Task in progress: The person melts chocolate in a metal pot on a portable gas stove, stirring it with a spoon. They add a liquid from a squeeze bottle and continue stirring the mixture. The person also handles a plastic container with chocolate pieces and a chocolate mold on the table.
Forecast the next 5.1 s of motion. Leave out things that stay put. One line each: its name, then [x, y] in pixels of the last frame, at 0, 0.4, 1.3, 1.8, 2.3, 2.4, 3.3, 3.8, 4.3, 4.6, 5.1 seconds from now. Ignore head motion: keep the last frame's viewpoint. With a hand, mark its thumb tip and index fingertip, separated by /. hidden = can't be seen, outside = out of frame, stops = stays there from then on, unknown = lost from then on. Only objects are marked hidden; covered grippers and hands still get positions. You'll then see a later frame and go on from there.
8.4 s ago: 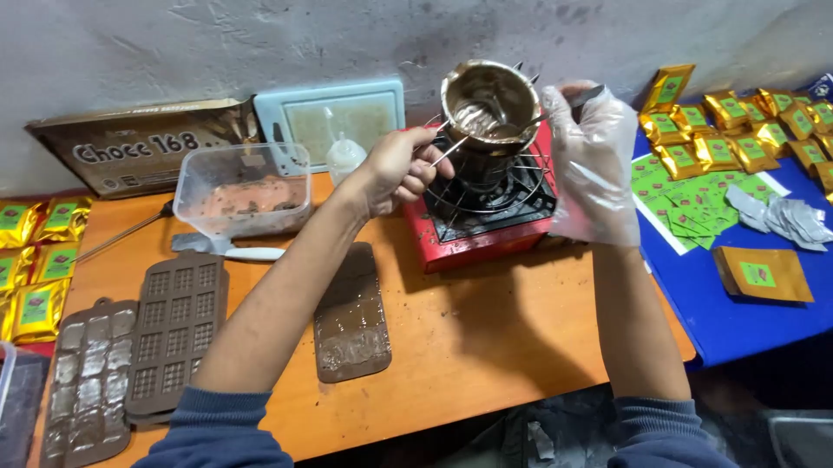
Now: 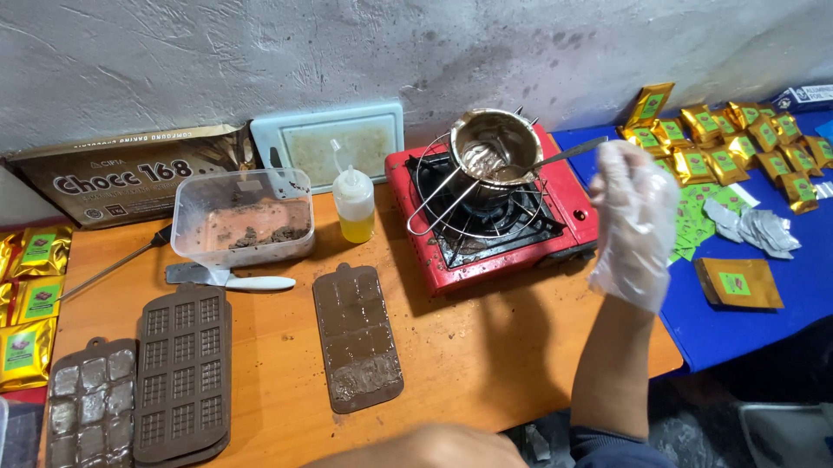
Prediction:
metal spoon: [553, 159] [531, 162] [517, 164] [520, 149] [266, 303] [260, 315] [392, 200] [532, 149] [530, 153] [531, 152] [539, 146]
clear plastic container of chocolate crumbs: [243, 217] [243, 217] [242, 207] [180, 205] [203, 311] [204, 313] [224, 288] [189, 215] [226, 224] [248, 215] [277, 212]
left hand: [626, 417]/[618, 412] [194, 218]/[137, 215] [175, 197]/[169, 206] [88, 210]/[83, 210] [129, 336]/[87, 299] [138, 330]/[96, 293] [128, 298]/[112, 280] [127, 239]/[102, 246] [151, 227]/[148, 233] [179, 209]/[179, 218] [366, 222]/[310, 179]
right hand: [620, 143]/[597, 161] [567, 141]/[551, 149] [544, 153]/[527, 162] [575, 144]/[569, 151] [307, 299]/[285, 304] [300, 317]/[277, 318] [467, 185]/[449, 179] [557, 141]/[547, 141] [563, 141]/[547, 146] [562, 140]/[548, 144] [563, 134]/[555, 147]

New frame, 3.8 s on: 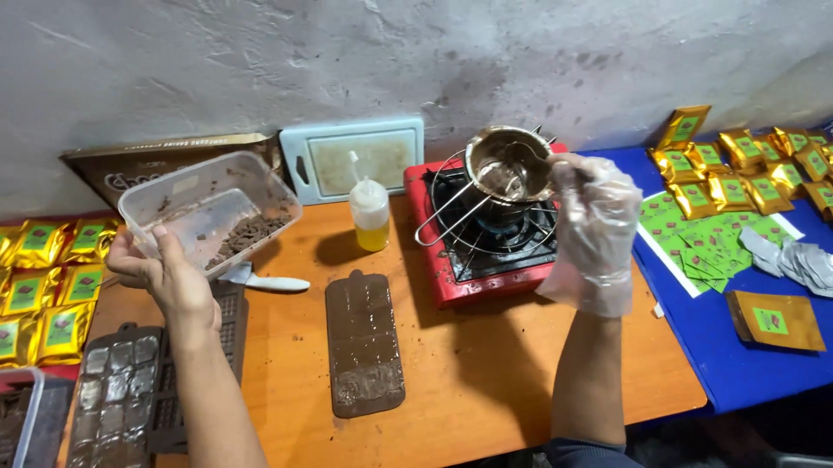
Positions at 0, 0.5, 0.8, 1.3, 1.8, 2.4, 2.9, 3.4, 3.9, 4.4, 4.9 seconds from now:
metal spoon: [541, 165] [539, 169] [541, 168] [549, 162] [625, 165] [556, 175] [536, 206] hidden hidden hidden hidden
clear plastic container of chocolate crumbs: [212, 214] [246, 226] [268, 219] [280, 218] stops
left hand: [158, 234]/[136, 239] [181, 224]/[179, 230] [207, 209]/[208, 217] [376, 230]/[326, 186] [384, 228]/[351, 198] [383, 228]/[344, 191] [405, 237]/[357, 189] [454, 274]/[453, 229] [454, 272]/[454, 228] [448, 263]/[441, 219] [446, 263]/[440, 218]
right hand: [564, 157]/[555, 157] [569, 157]/[554, 162] [570, 157]/[556, 160] [570, 150]/[562, 164] [705, 157]/[688, 160] [586, 169]/[577, 163] [626, 273]/[615, 287] [620, 282]/[602, 296] [600, 285]/[607, 275] [602, 287]/[600, 296] [599, 290]/[599, 283]

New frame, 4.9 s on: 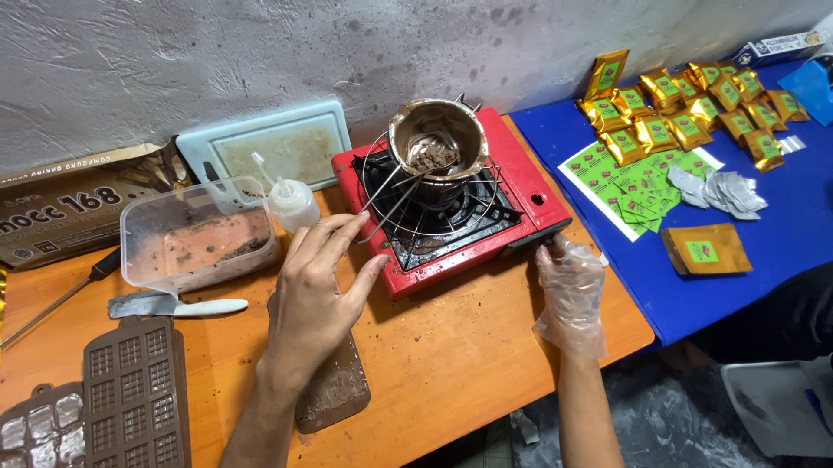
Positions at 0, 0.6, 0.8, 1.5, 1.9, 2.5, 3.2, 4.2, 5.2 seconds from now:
left hand: [383, 258]/[367, 211] [379, 254]/[377, 233] stops
right hand: [547, 251]/[546, 244] [565, 232]/[544, 254] [552, 235]/[540, 246] [520, 252]/[522, 267] [557, 233]/[547, 247] [539, 247]/[544, 256] [546, 239]/[538, 255] [550, 238]/[549, 241] [546, 240]/[542, 239]

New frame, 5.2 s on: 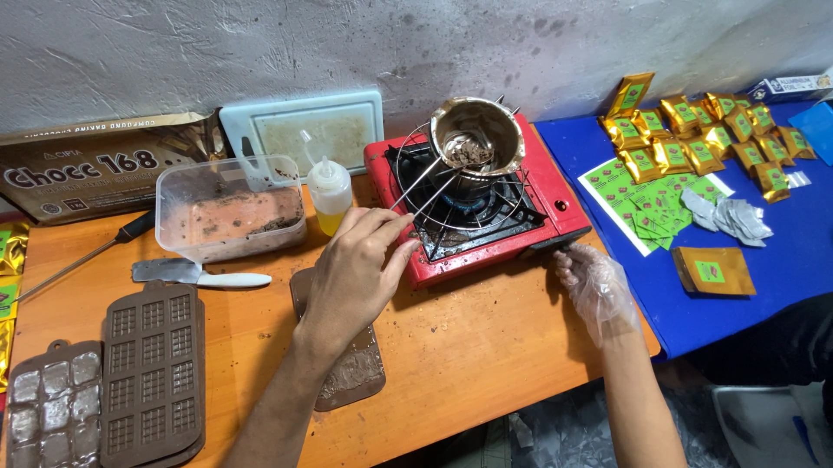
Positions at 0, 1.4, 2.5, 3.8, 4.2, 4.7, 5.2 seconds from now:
metal spoon: hidden hidden hidden [506, 151] [511, 134] [511, 143] [504, 142]
left hand: [415, 244]/[414, 220] [415, 245]/[414, 220] [414, 246]/[413, 220] [414, 229]/[418, 214] [422, 217]/[418, 187] [426, 218]/[412, 187] [426, 216]/[410, 187]
right hand: [565, 247]/[561, 246] [563, 250]/[565, 248] [561, 250]/[566, 249] [528, 127]/[521, 139] [538, 123]/[522, 133] [523, 137]/[517, 146] [520, 125]/[517, 137]

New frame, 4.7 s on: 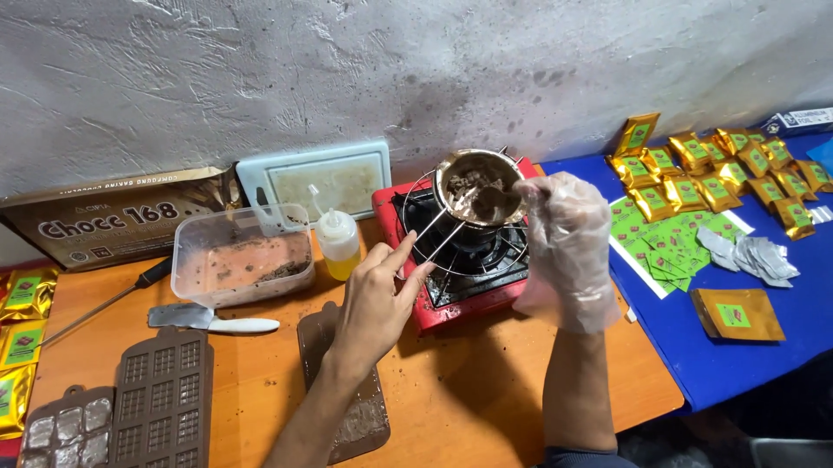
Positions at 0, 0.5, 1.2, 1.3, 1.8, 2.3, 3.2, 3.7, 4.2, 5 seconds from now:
metal spoon: [509, 195] [501, 195] [533, 190] [541, 184] [556, 180] [557, 186] [511, 189] [506, 188] [516, 173] [501, 179]
squeeze bottle of yellow liquid: [340, 244] [340, 244] [341, 240] [345, 239] [372, 168] [383, 156] [328, 207] [332, 227] [334, 215] [334, 215]
left hand: [427, 268]/[414, 236] [427, 265]/[412, 236] [365, 254]/[327, 228] [366, 252]/[329, 225] [382, 190]/[383, 140] [379, 177]/[414, 131] [355, 209]/[312, 174] [359, 234]/[316, 212] [399, 231]/[365, 199] [453, 250]/[434, 258]
right hand: [519, 190]/[515, 197] [515, 180]/[514, 190] [581, 164]/[559, 174] [586, 159]/[565, 170] [616, 160]/[593, 165] [608, 160]/[585, 168] [531, 172]/[525, 188] [534, 174]/[530, 195] [554, 166]/[540, 182] [523, 176]/[521, 177]

